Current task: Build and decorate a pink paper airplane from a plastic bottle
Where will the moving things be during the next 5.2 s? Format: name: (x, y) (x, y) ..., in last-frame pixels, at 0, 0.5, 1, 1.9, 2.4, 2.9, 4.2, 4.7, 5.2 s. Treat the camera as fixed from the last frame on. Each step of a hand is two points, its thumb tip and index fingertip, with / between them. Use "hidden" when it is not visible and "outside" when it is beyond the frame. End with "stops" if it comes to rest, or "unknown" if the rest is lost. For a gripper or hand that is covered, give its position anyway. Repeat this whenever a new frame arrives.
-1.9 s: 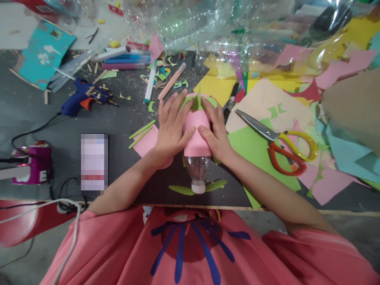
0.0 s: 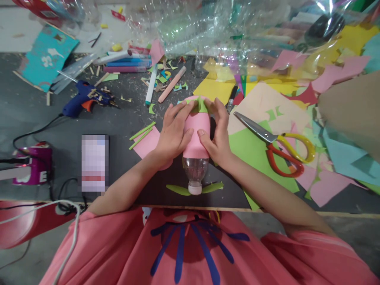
right hand: (198, 134)/(214, 99) (197, 134)/(214, 101) (197, 135)/(211, 101) (197, 133)/(197, 104) (198, 133)/(206, 97) (198, 132)/(198, 102) (199, 131)/(200, 101) (200, 131)/(197, 102) (200, 131)/(197, 105)

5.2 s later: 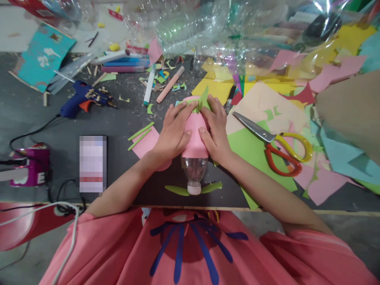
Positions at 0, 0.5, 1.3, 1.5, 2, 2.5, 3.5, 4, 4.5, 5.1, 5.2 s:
plastic bottle airplane body with pink wrap and green fins: (195, 143) (194, 143) (195, 144) (195, 143) (195, 143) (195, 142) (194, 118) (193, 116) (193, 114) (191, 114) (194, 115)
pink paper wing with green edge strip: (149, 149) (149, 149) (149, 149) (149, 149) (149, 149) (149, 149) (154, 151) (155, 103) (233, 128) (240, 119) (241, 118)
left hand: (193, 133)/(197, 105) (195, 134)/(195, 98) (192, 134)/(194, 107) (192, 133)/(194, 104) (191, 131)/(196, 107) (188, 127)/(187, 104) (147, 136)/(147, 138) (153, 104)/(157, 98) (207, 150)/(216, 142) (189, 143)/(202, 135) (186, 140)/(198, 130)
right hand: (199, 132)/(195, 105) (198, 132)/(197, 103) (198, 132)/(195, 110) (198, 131)/(194, 109) (198, 132)/(193, 106) (200, 131)/(202, 104) (193, 152)/(190, 122) (203, 148)/(198, 125) (219, 142)/(195, 139) (216, 121)/(211, 144) (216, 120)/(207, 140)

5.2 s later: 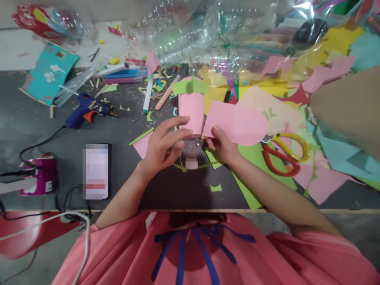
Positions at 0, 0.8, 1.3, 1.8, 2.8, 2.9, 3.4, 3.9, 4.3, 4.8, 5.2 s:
pink paper wing with green edge strip: (235, 123) (238, 122) (240, 121) (241, 121) (237, 117) (236, 116) (232, 116) (231, 116) (230, 117) (230, 119) (228, 120)
blue hot glue gun: (87, 108) (89, 107) (90, 106) (55, 68) (160, 119) (159, 120) (161, 122) (162, 123) (161, 124) (159, 122) (158, 122)
right hand: (213, 126)/(206, 144) (213, 125)/(213, 146) (215, 125)/(214, 146) (216, 125)/(213, 140) (214, 123)/(214, 139) (214, 124)/(214, 140) (214, 125)/(213, 141) (213, 126)/(213, 142) (211, 127)/(213, 143) (211, 130)/(213, 145) (209, 132)/(213, 147)

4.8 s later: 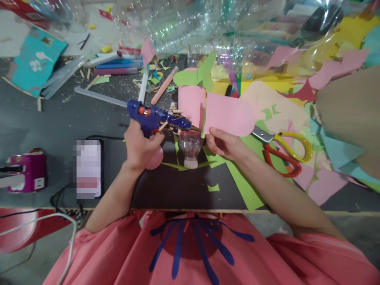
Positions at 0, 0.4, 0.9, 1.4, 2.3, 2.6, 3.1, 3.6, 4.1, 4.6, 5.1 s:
pink paper wing with green edge strip: (230, 116) (228, 117) (226, 119) (225, 120) (223, 122) (223, 122) stops
blue hot glue gun: (154, 118) (153, 118) (151, 117) (149, 115) (144, 113) (143, 112) (142, 111) (140, 111) (138, 110) (135, 109) (133, 108)
left hand: (158, 132)/(149, 123) (156, 132)/(149, 123) (155, 131)/(148, 121) (154, 130)/(147, 118) (151, 129)/(145, 113) (150, 127)/(144, 112) (151, 125)/(142, 111) (150, 124)/(142, 111) (149, 124)/(141, 112) (148, 122)/(137, 111) (147, 121)/(136, 110)
right hand: (210, 127)/(211, 143) (208, 130)/(211, 145) (208, 133)/(212, 149) (207, 134)/(214, 154) (207, 138)/(215, 156) (207, 139)/(217, 158) (206, 140)/(212, 155) (205, 141)/(218, 158) stops

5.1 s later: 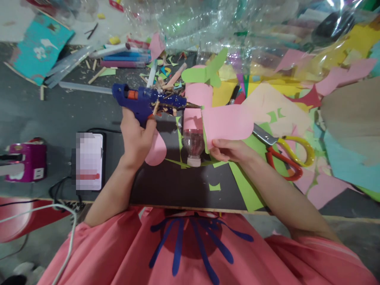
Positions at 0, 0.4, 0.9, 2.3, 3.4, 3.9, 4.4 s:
plastic bottle airplane body with pink wrap and green fins: (195, 116) (195, 116) (195, 116) (196, 121) (193, 123) (191, 128) (191, 128)
pink paper wing with green edge strip: (227, 123) (227, 124) (221, 124) (241, 113) (240, 115) (245, 115) (259, 124)
blue hot glue gun: (142, 101) (142, 101) (83, 84) (99, 90) stops
left hand: (153, 116)/(142, 104) (153, 115)/(144, 104) (105, 94)/(65, 75) (191, 147)/(197, 123) (191, 145)/(188, 114) (191, 149)/(191, 117) (191, 149)/(191, 118)
right hand: (212, 141)/(223, 159) (211, 141)/(222, 159) (214, 146)/(223, 156) (220, 129)/(223, 141) (225, 127)/(230, 145) (220, 125)/(217, 146) (224, 116)/(225, 134)

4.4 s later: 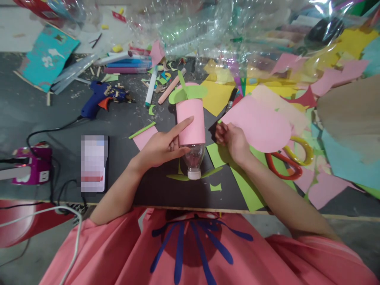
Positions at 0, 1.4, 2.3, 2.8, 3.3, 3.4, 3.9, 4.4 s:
pink paper wing with green edge strip: (256, 124) (240, 120) stops
right hand: (222, 117)/(225, 135) (215, 138)/(222, 146) (213, 138)/(220, 146) (212, 135)/(218, 145) (212, 137)/(205, 126) (211, 138)/(203, 127) (210, 139)/(202, 131) (210, 139)/(201, 130)

